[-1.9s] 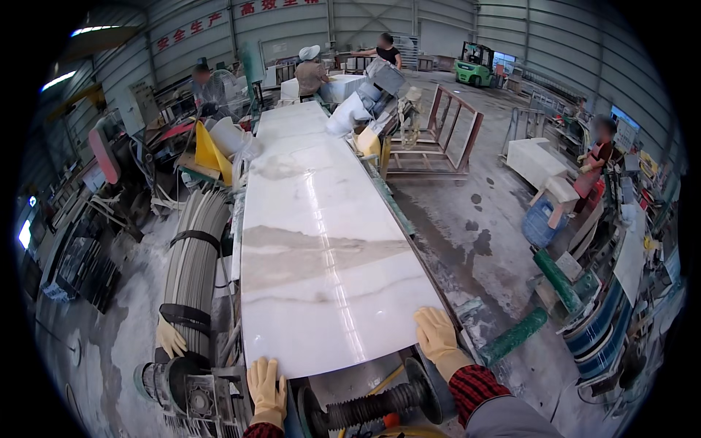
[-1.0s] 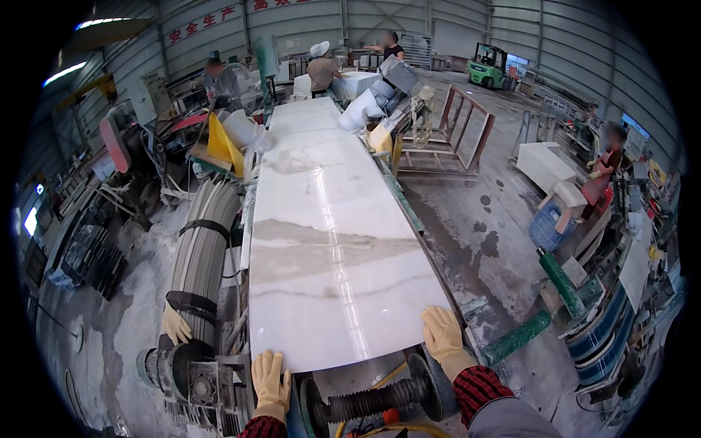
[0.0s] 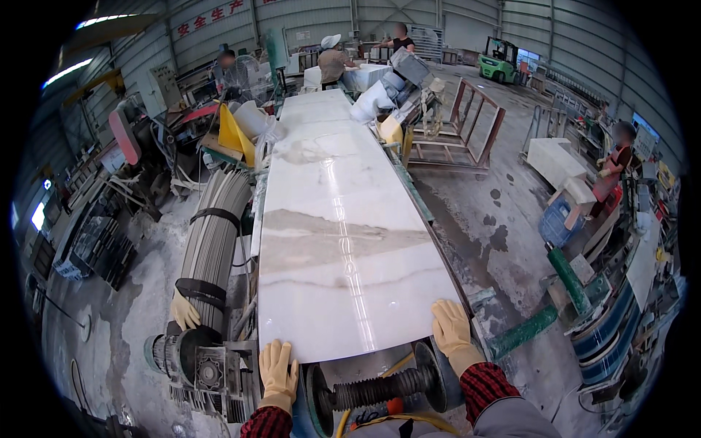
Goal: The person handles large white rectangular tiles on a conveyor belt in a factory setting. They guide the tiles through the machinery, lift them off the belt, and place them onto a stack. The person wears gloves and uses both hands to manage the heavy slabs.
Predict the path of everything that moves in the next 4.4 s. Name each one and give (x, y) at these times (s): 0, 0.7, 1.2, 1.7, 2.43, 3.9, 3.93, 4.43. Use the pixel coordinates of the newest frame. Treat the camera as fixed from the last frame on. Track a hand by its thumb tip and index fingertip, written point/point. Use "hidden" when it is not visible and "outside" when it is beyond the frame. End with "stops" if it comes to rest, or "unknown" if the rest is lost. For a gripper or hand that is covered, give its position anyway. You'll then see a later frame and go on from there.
white marble tile with a thin vein: (354, 304) (358, 306) (354, 305) (355, 306) (358, 311) (359, 321) stops
left hand: (295, 362)/(288, 346) (293, 369)/(286, 350) (290, 369)/(284, 351) (290, 370)/(283, 352) (295, 374)/(288, 356) (296, 379)/(288, 362) stops
right hand: (437, 319)/(436, 309) (437, 324)/(437, 314) (438, 324)/(437, 316) (440, 325)/(439, 318) (441, 327)/(440, 320) (446, 333)/(443, 323) stops

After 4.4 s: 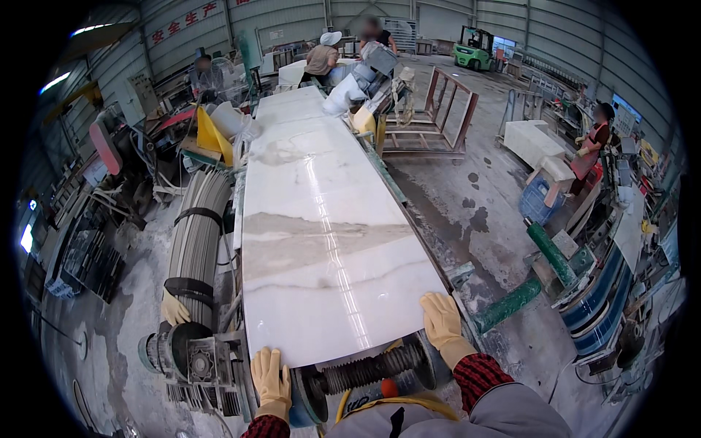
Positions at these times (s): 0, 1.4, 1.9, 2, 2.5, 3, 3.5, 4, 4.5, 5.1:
white marble tile with a thin vein: (341, 306) (343, 310) (344, 312) (344, 312) (345, 314) (341, 313) (332, 323) (337, 320) (342, 315) (344, 315)
left hand: (284, 368)/(276, 352) (288, 374)/(278, 358) (288, 376)/(279, 360) (288, 377)/(279, 361) (289, 377)/(278, 361) (282, 346)/(270, 329) (277, 350)/(263, 333) (275, 348)/(263, 331) (281, 353)/(271, 336) (292, 382)/(281, 364)
right hand: (428, 312)/(425, 302) (431, 317)/(428, 307) (432, 319)/(429, 310) (432, 319)/(429, 310) (432, 323)/(429, 313) (418, 295)/(417, 286) (404, 273)/(404, 263) (419, 294)/(418, 282) (443, 341)/(447, 327) (390, 362)/(380, 363)

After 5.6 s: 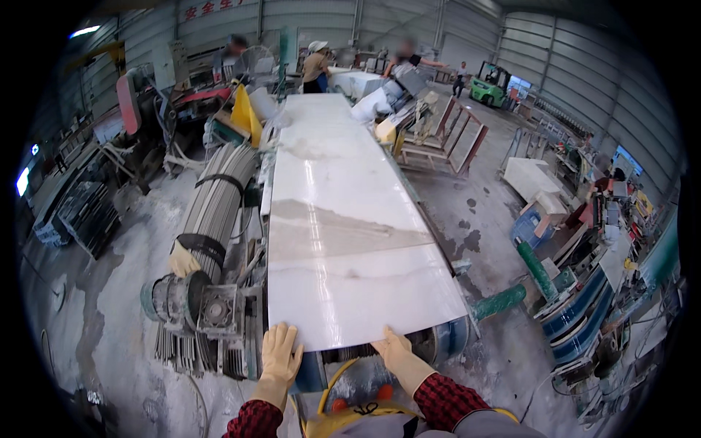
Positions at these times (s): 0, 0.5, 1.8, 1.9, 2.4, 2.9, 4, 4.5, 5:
white marble tile with a thin vein: (361, 296) (367, 340) (432, 334) (459, 327) (562, 322) (574, 342) (600, 299) (602, 297) (606, 290)
left hand: (302, 348)/(295, 329) (306, 382)/(300, 359) (357, 311)/(343, 302) (384, 308)/(369, 300) (520, 305)/(512, 313) (539, 328)/(529, 336) (555, 314)/(551, 321) (554, 323)/(552, 334) (566, 312)/(568, 320)
right hand: (385, 327)/(383, 326) (401, 381)/(394, 381) (388, 392)/(386, 385) (416, 384)/(411, 379) (567, 344)/(562, 341) (566, 366)/(561, 368) (570, 371)/(563, 373) (571, 361)/(561, 359) (584, 343)/(579, 339)

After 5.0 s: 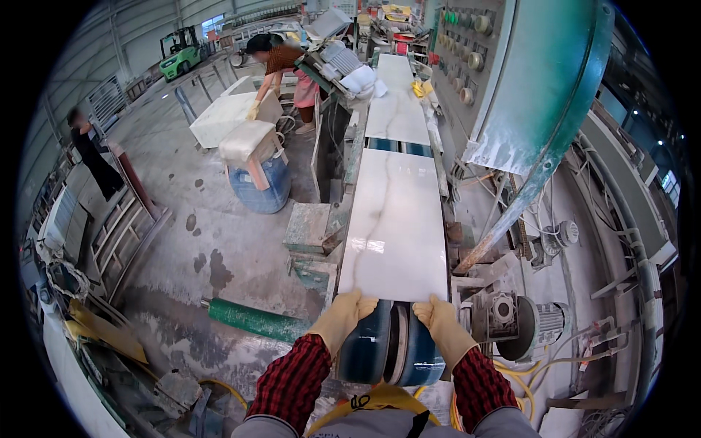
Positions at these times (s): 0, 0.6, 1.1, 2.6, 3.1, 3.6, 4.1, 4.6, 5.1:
white marble tile with a thin vein: (394, 219) (394, 196) (391, 195) (396, 160) stops
left hand: (360, 290)/(375, 298) (361, 261)/(373, 267) (378, 280)/(378, 285) outside unknown
right hand: (433, 294)/(419, 302) (432, 261)/(421, 270) (434, 263)/(428, 275) outside outside outside outside outside outside

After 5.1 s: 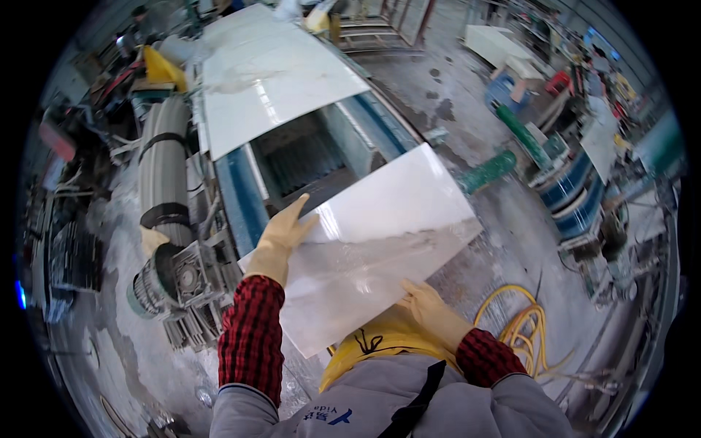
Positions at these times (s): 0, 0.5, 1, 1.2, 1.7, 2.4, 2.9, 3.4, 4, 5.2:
white marble tile with a broad beige band: (367, 250) (401, 245) (547, 171) (584, 179) (588, 202) (593, 176) (594, 176) (594, 175) (604, 169) (597, 182)
left hand: (317, 220)/(305, 202) (327, 261)/(308, 264) (455, 180)/(436, 186) (512, 168)/(497, 175) (542, 187)/(531, 192) (554, 175)/(548, 184) (550, 174)/(538, 181) (555, 170)/(543, 176) (575, 186)/(580, 180) (509, 163)/(514, 153)
right hand: (403, 280)/(398, 278) (400, 298)/(394, 292) (521, 224)/(513, 215) (574, 210)/(568, 203) (583, 228)/(577, 230) (575, 239)/(574, 238) (579, 233)/(568, 240) (576, 233)/(565, 241) (582, 201)/(588, 197) (543, 176)/(544, 169)

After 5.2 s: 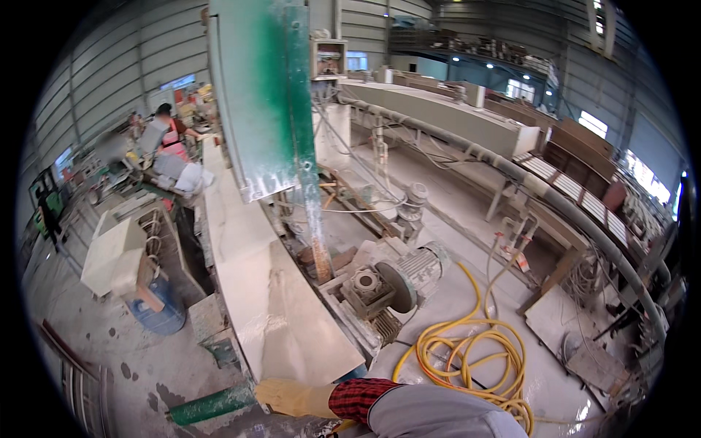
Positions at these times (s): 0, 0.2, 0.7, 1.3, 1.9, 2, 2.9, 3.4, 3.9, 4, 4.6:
white marble tile with a broad beige band: (290, 323) (285, 313) (274, 316) hidden hidden hidden hidden hidden hidden hidden hidden
right hand: (272, 406)/(262, 399) (283, 395)/(274, 390) (353, 353)/(341, 353) (343, 339)/(335, 333) outside outside unknown

